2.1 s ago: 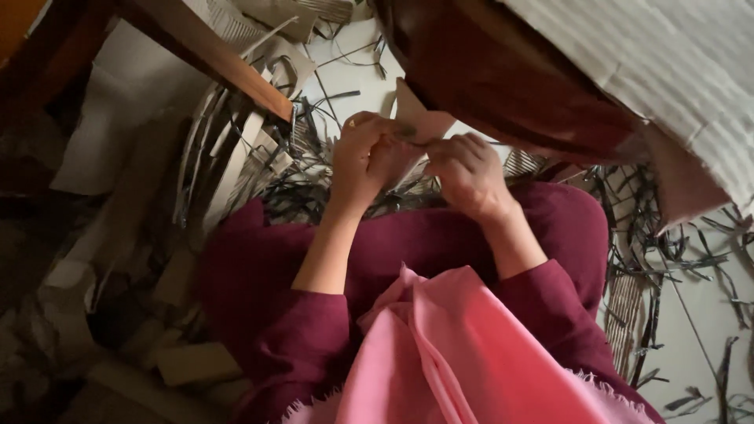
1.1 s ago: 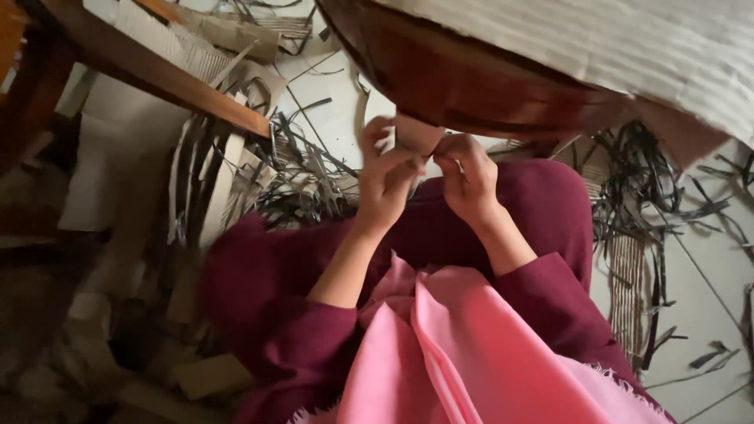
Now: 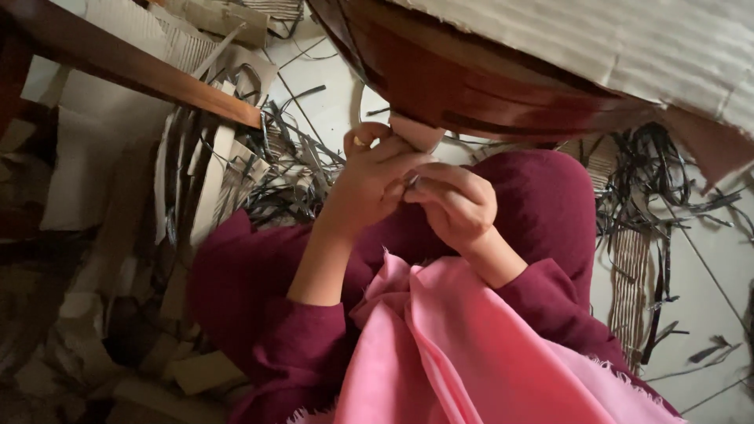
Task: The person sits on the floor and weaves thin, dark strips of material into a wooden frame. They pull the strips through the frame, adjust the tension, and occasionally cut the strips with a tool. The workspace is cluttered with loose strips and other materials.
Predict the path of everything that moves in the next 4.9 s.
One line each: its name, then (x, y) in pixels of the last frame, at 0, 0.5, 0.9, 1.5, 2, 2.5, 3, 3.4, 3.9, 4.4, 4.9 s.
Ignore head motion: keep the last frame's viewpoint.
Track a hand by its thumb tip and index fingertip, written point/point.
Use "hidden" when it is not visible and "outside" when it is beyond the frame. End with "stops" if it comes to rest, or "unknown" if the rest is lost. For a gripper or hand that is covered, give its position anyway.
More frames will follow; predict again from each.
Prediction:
dark plastic tying strip: (411, 181) (422, 167) (419, 159) (421, 161) (412, 164) (411, 162) (409, 164) (410, 168) (418, 161) (406, 150) (406, 150)
left hand: (410, 178)/(431, 158) (421, 165)/(423, 161) (407, 157)/(408, 152) (422, 173)/(412, 159) (402, 161)/(398, 180) (403, 166)/(394, 158) (410, 174)/(379, 162) (404, 172)/(389, 166) (397, 157)/(371, 158) (366, 260)/(355, 243) (386, 253)/(388, 256)
right hand: (417, 190)/(415, 183) (435, 162)/(425, 168) (440, 162)/(424, 164) (429, 154)/(432, 160) (430, 160)/(417, 167) (415, 169)/(420, 168) (416, 171)/(419, 169) (423, 171)/(430, 177) (440, 160)/(453, 178) (365, 227)/(359, 220) (316, 218)/(325, 205)

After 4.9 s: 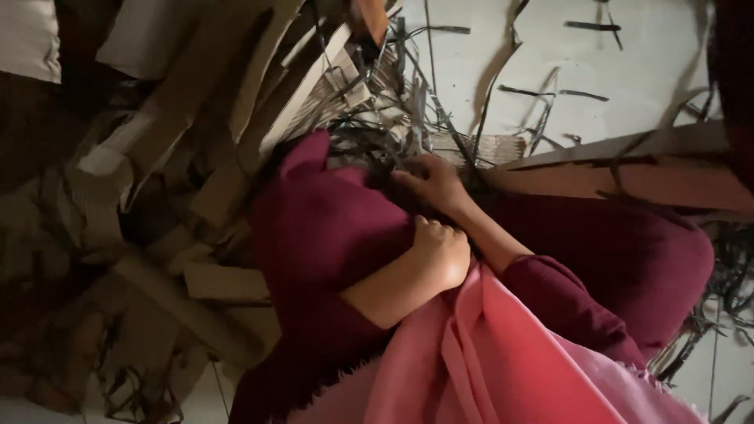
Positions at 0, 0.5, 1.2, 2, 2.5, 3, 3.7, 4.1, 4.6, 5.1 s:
dark plastic tying strip: hidden hidden hidden hidden hidden hidden (418, 167) (447, 200) (429, 163) (423, 153)
left hand: (457, 246)/(451, 247) (451, 239)/(449, 242) (439, 217)/(429, 212) (461, 248)/(456, 242) (460, 215)/(439, 204) (434, 179)/(407, 166) (416, 194)/(424, 185) (420, 219)/(426, 228) (409, 176)/(415, 175) (401, 174)/(390, 146)
right hand: (392, 175)/(402, 163) (433, 147)/(426, 157) (433, 193)/(436, 183) (400, 105)/(398, 101) (383, 121)/(349, 107) (390, 130)/(360, 110) (431, 146)/(410, 142) (434, 120)/(425, 110) (436, 121)/(426, 105) (439, 170)/(430, 161)

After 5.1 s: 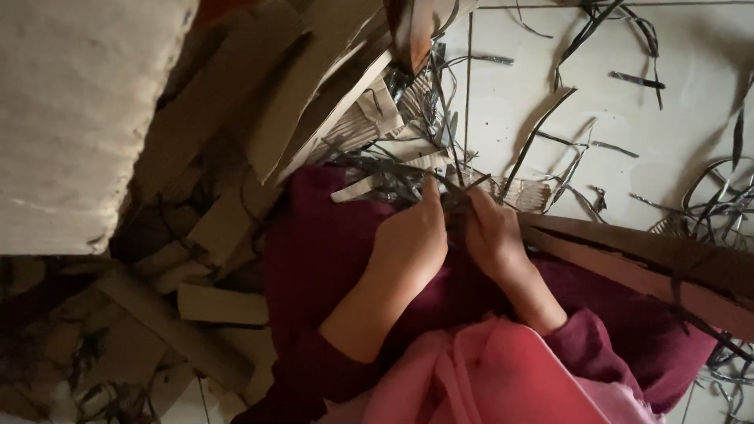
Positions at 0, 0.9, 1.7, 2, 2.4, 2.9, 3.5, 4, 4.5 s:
dark plastic tying strip: (455, 194) (464, 223) (486, 171) (519, 238) (566, 343) (547, 335) (527, 268) (478, 272) (471, 334)
left hand: (433, 220)/(421, 184) (434, 232)/(432, 254) (460, 212)/(472, 155) (500, 235)/(505, 227) (519, 325)/(514, 329) (523, 336)/(518, 335) (486, 266)/(486, 255) (464, 277)/(467, 270) (475, 350)/(456, 337)
right hand: (466, 210)/(458, 199) (416, 116)/(424, 112) (489, 200)/(484, 193) (536, 245)/(523, 226) outside (576, 343)/(571, 339) (550, 304)/(547, 299) (492, 289)/(507, 281) (501, 208)/(501, 220)

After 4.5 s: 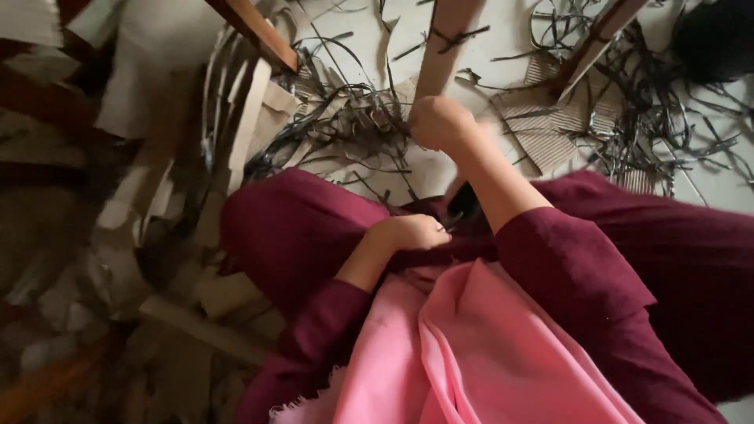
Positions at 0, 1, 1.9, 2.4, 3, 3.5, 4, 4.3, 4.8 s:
dark plastic tying strip: (448, 227) (434, 171) (487, 156) (470, 182) (476, 164) (482, 149) (508, 127) (535, 90) (493, 139)
left hand: (453, 234)/(443, 242) (426, 175)/(422, 187) (480, 159)/(478, 176) (463, 156)/(465, 164) (454, 181)/(449, 187) (456, 175)/(455, 180) (471, 137)/(469, 141) (492, 150)/(481, 109) (487, 145)/(479, 125)
right hand: (411, 125)/(418, 134) (371, 90)/(374, 94) (484, 167)/(483, 159) (440, 215)/(432, 207) (466, 137)/(498, 124) (436, 115)/(449, 118) (513, 82)/(517, 79) (566, 91)/(564, 86) (511, 138)/(505, 132)

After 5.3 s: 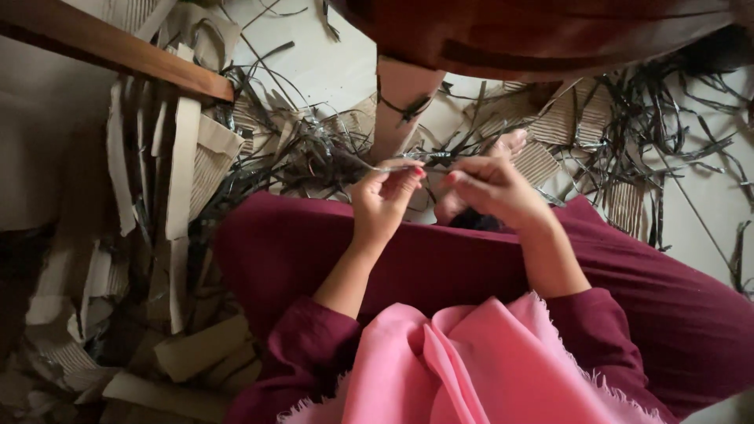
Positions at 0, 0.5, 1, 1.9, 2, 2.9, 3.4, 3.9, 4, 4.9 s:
dark plastic tying strip: (434, 166) (469, 141) (461, 78) (370, 110) (365, 121) (416, 148) (415, 151) (408, 149) (408, 149) (398, 148)
left hand: (422, 171)/(420, 164) (410, 160)/(409, 154) (346, 115)/(329, 109) (363, 120)/(365, 111) (351, 148)/(350, 151) (402, 156)/(412, 149) (406, 153)/(417, 151) (395, 149)/(412, 142) (399, 146)/(410, 138) (404, 157)/(399, 150)
right hand: (452, 176)/(446, 184) (538, 128)/(536, 123) (480, 93)/(476, 81) (437, 95)/(433, 95) (436, 107)/(432, 102) (415, 161)/(414, 160) (412, 169)/(409, 166) (414, 153)/(409, 151) (416, 150)/(409, 149) (408, 146)/(405, 147)

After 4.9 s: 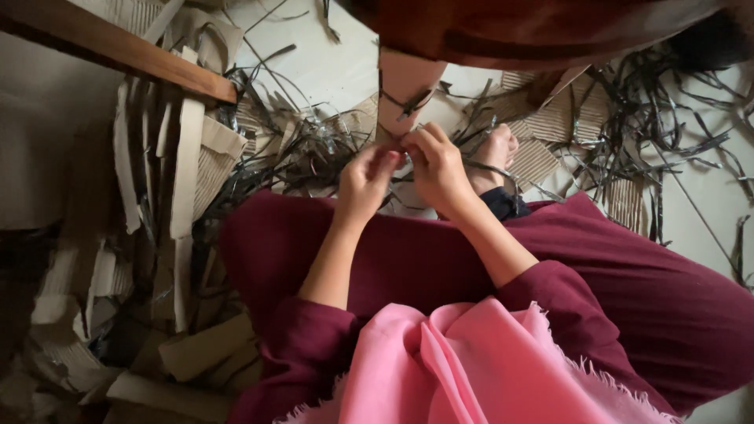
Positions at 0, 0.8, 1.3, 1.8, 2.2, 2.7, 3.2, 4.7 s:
left hand: (404, 155)/(399, 149) (374, 138)/(387, 153) (405, 147)/(408, 144) (402, 142)/(397, 143) (403, 144)/(383, 143) (407, 141)/(403, 132) (400, 139)/(398, 136) (406, 145)/(377, 134)
right hand: (408, 144)/(405, 145) (423, 127)/(424, 132) (421, 144)/(424, 144) (422, 153)/(407, 151) (414, 158)/(404, 156) (403, 139)/(408, 138) (412, 135)/(407, 139) (414, 148)/(406, 145)

